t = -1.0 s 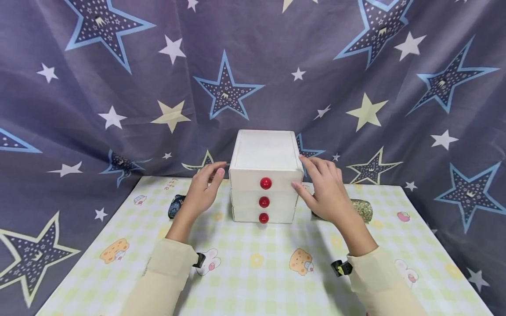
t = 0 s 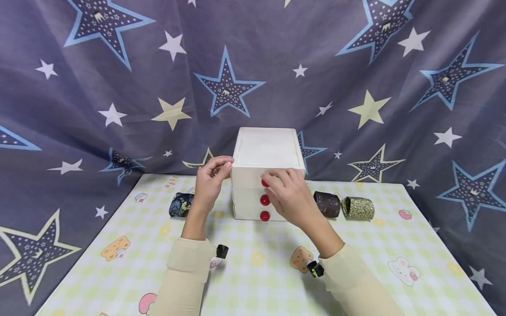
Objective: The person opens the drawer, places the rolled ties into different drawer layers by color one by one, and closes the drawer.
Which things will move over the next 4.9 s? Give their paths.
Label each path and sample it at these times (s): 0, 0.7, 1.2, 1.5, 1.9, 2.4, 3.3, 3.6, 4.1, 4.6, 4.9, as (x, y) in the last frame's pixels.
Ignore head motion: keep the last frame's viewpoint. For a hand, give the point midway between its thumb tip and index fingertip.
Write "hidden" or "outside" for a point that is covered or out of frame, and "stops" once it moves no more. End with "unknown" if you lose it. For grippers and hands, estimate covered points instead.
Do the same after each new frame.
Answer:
right hand: (258, 183) (257, 182) (257, 182) (257, 182) (257, 182) (256, 183) (254, 183) (254, 184) (255, 187) (255, 191) (255, 194)

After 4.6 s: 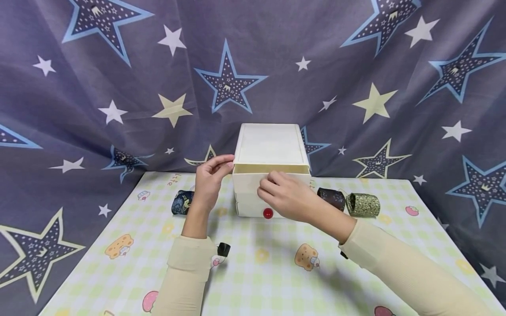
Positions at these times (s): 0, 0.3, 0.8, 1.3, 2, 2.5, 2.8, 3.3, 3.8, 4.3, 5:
white drawer with red knob: (270, 180) (271, 181) (271, 182) (271, 186) (272, 191) (272, 194) (273, 196) (273, 197) (273, 198) (272, 201) (271, 204)
right hand: (257, 188) (257, 191) (257, 198) (257, 204) (258, 215) (258, 220) (259, 223) (259, 227) (259, 230) (257, 237) (257, 243)

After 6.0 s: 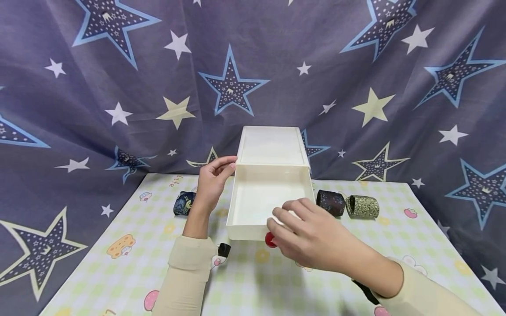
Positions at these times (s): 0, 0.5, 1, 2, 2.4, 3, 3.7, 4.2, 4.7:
olive green patterned rolled tie: (363, 207) (363, 207) (363, 207) (363, 207) (363, 207) (359, 205) (358, 206) (357, 204) (362, 193)
right hand: (267, 228) (290, 204) (324, 183) (345, 193) (348, 200) (345, 204) (344, 208) (344, 206) (352, 195)

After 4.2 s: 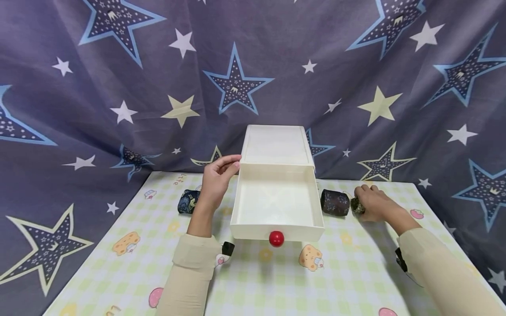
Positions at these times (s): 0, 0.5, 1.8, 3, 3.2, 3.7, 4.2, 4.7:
olive green patterned rolled tie: (363, 205) (369, 194) (359, 150) (291, 171) (280, 178) (271, 193) (268, 199) (270, 203)
right hand: (349, 206) (357, 195) (345, 153) (281, 172) (272, 178) (261, 192) (259, 201) (254, 200)

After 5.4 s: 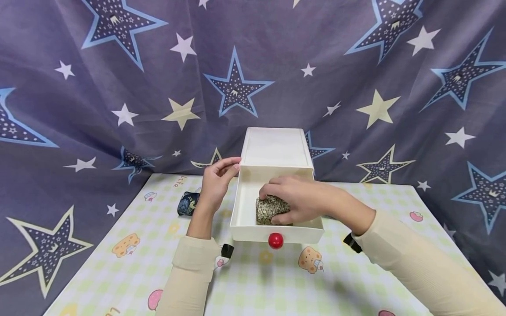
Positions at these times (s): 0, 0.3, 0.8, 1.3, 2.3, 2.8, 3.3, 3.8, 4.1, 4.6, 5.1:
right hand: (260, 209) (259, 209) (261, 202) (262, 205) (257, 244) (260, 252) (261, 247) (262, 242) (264, 239) (265, 229) (264, 221)

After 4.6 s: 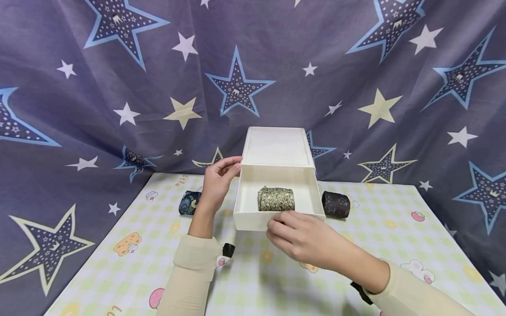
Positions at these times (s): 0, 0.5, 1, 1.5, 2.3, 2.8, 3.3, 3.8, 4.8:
white drawer with red knob: (278, 197) (279, 194) (278, 192) (278, 188) (278, 183) (278, 180) stops
right hand: (267, 228) (266, 219) (267, 212) (266, 206) (266, 195) (267, 189) (266, 188) (266, 186) (266, 183)

